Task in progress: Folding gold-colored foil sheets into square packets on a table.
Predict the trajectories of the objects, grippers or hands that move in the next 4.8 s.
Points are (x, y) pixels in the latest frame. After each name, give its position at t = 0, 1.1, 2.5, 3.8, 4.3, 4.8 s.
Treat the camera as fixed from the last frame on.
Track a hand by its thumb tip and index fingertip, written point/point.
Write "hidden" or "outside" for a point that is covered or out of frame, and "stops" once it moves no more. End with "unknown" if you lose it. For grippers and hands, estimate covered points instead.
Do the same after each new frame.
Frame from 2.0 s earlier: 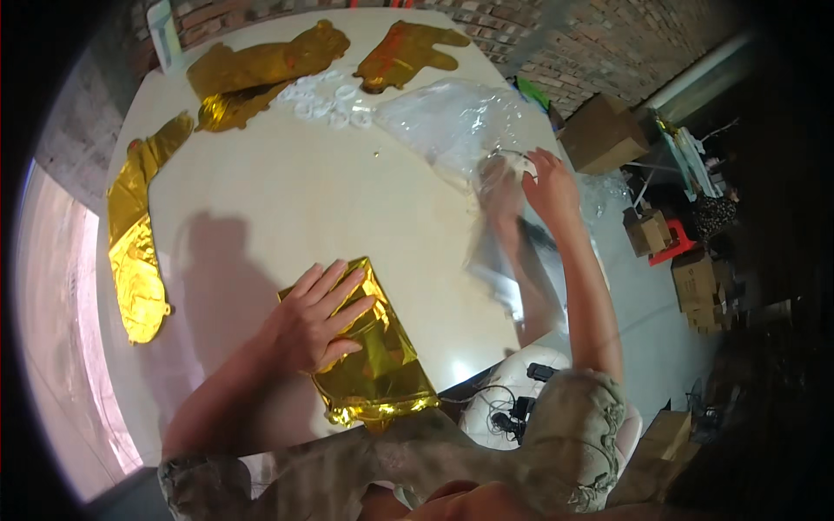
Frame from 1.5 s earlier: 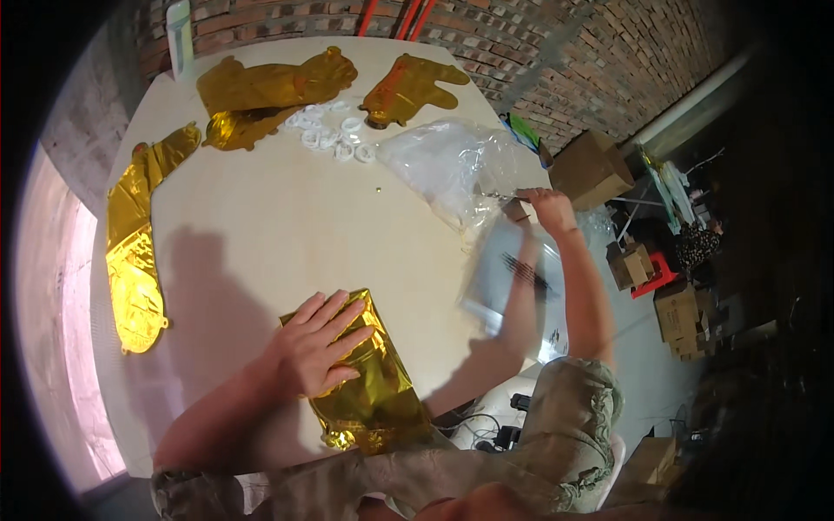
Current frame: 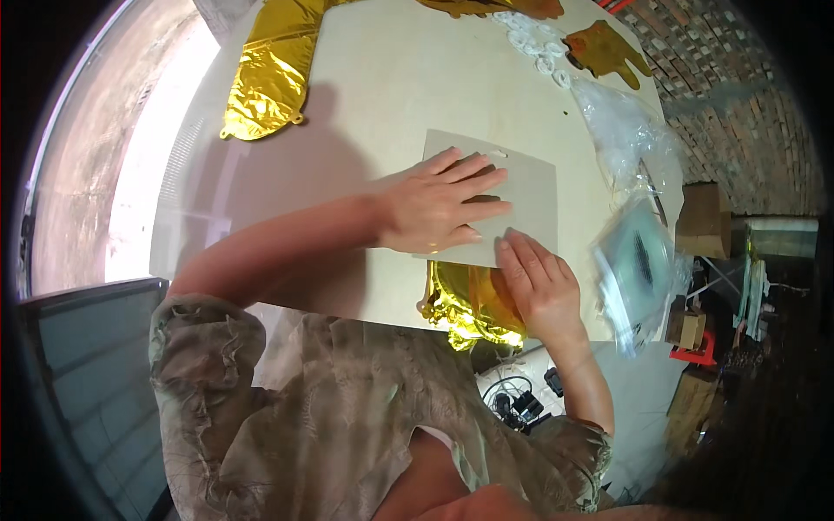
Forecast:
gold foil balloon with red dot: (472, 297) (463, 300) (484, 267) (497, 237) (500, 233) (491, 240)
left hand: (469, 232)/(503, 203) (456, 237)/(489, 206) (423, 265)/(442, 234) (450, 311)/(501, 273) (446, 318)/(489, 273) (447, 318)/(491, 269)
right hand: (517, 272)/(508, 239) (520, 300)/(496, 287) (513, 254)/(509, 262) (524, 247)/(516, 259) (495, 291)/(506, 244) (536, 258)/(533, 255)

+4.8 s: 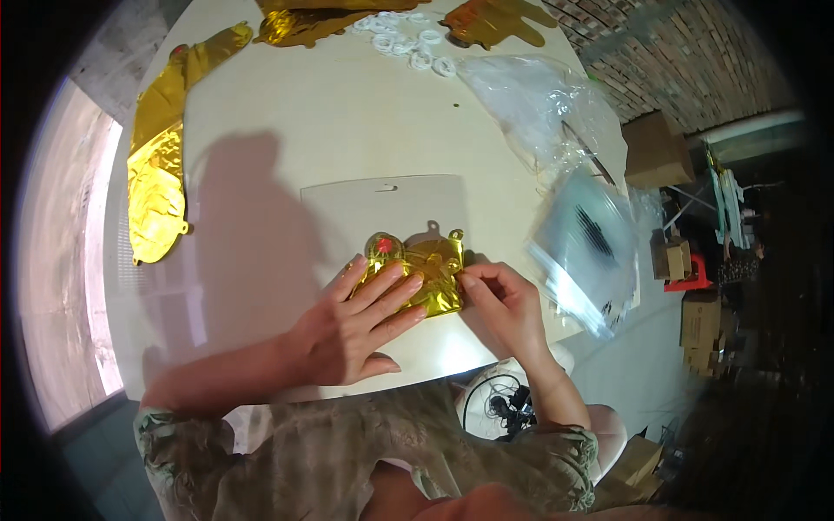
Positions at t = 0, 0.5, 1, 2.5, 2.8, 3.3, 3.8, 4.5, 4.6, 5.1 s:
gold foil balloon with red dot: (414, 276) (412, 278) (415, 274) (401, 267) (395, 274) (389, 265) (383, 256) (387, 269) (387, 268) (380, 265)
grey cardboard sheet with hang slot: (384, 232) (384, 232) (384, 232) (384, 232) (384, 232) (381, 224) (326, 130) stops
left hand: (390, 370)/(418, 310) (392, 374)/(420, 315) (389, 371)/(418, 314) (376, 383)/(382, 307) (362, 382)/(377, 314) (340, 203)/(316, 195) (376, 377)/(393, 321) (377, 403)/(378, 333) (376, 401)/(380, 331) (386, 377)/(413, 311)
right hand: (468, 281)/(465, 276) (446, 276)/(435, 265) (424, 250)/(407, 229) (411, 319)/(381, 276) (405, 322)/(375, 278) unknown

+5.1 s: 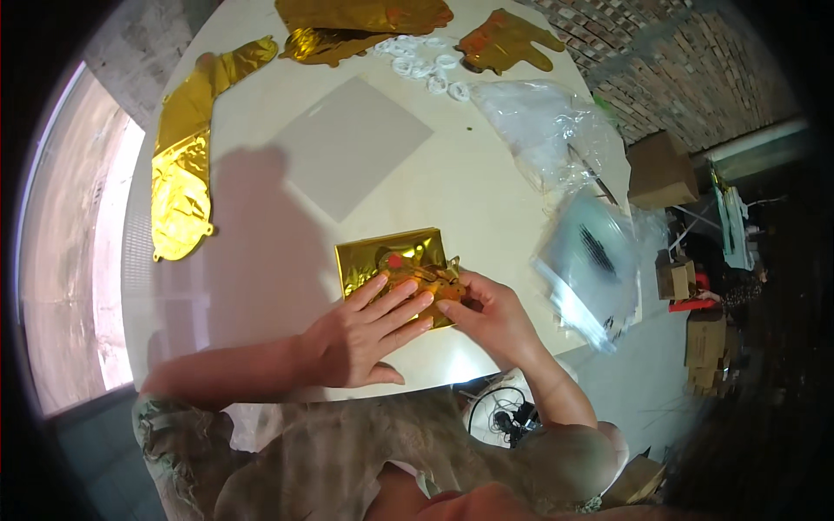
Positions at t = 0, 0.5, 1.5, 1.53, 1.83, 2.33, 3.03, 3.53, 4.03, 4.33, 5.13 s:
gold foil balloon with red dot: (395, 276) (395, 274) (391, 280) (392, 280) (384, 293) (381, 287) stops
left hand: (396, 382)/(426, 319) (396, 384)/(427, 320) (398, 320)/(391, 305) (397, 319)/(391, 303) (380, 305)/(376, 272) (391, 385)/(424, 325) (395, 386)/(427, 324) (394, 386)/(427, 322) stops
right hand: (444, 303)/(437, 284) (439, 301)/(412, 276) (446, 330)/(444, 307) (443, 330)/(444, 310) (433, 324)/(439, 318) (433, 310)/(439, 315) (427, 275)/(434, 269) (415, 271)/(415, 264) (452, 305)/(450, 290) (435, 318)/(435, 287) (425, 316)/(433, 285)

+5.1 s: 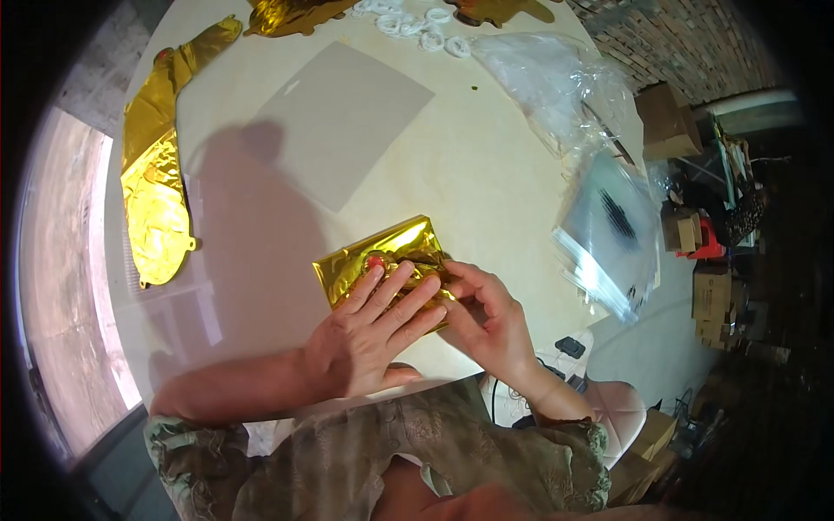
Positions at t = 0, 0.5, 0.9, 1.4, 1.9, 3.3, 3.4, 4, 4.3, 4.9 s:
right hand: (442, 305)/(447, 269) (444, 293)/(453, 260) (442, 297)/(444, 270) (455, 295)/(453, 266) (455, 300)/(454, 282) (436, 282)/(454, 283) (437, 286)/(454, 285) (451, 287)/(453, 283) (449, 294)/(447, 285) (436, 264)/(432, 260)

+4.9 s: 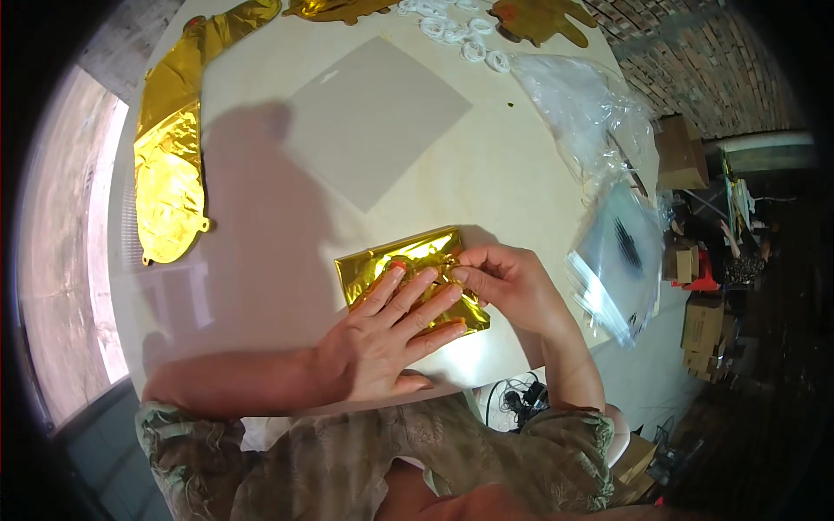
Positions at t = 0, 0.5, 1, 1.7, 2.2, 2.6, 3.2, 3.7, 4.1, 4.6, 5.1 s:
left hand: (421, 387)/(466, 329) (425, 386)/(458, 324) (424, 379)/(451, 324) (401, 404)/(395, 331) (425, 400)/(424, 327) (416, 393)/(422, 321) stops
right hand: (456, 275)/(452, 270) (459, 278)/(465, 237) (431, 344)/(423, 278) (427, 330)/(411, 276) (430, 326)/(415, 274) (452, 301)/(448, 243) (468, 297)/(475, 270) (453, 276)/(451, 265) (452, 257)/(447, 255) (451, 251)/(457, 243) (438, 331)/(418, 280)

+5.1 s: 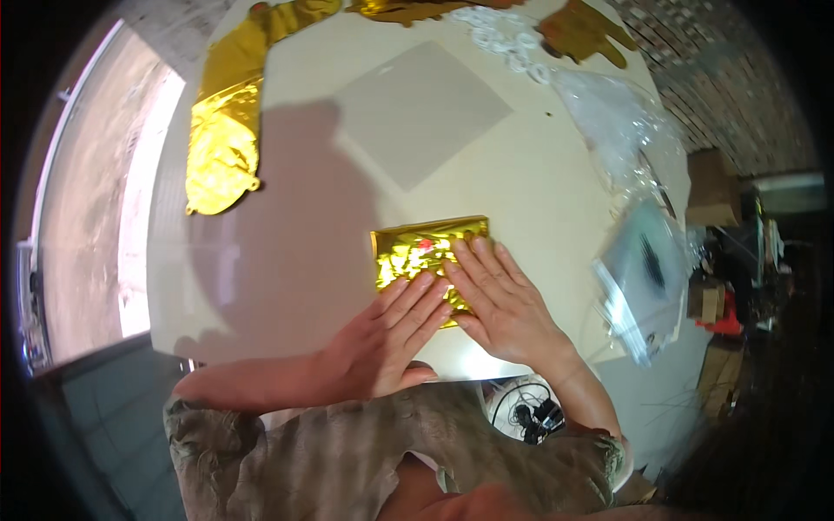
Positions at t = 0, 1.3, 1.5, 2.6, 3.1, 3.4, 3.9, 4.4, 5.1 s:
left hand: (427, 377)/(442, 303) (388, 290)/(378, 284) (391, 290)/(383, 292) (403, 295)/(412, 283) (412, 303)/(402, 281) (400, 291)/(392, 262) (391, 286)/(385, 259) (392, 287)/(384, 250) (377, 323)/(409, 280)

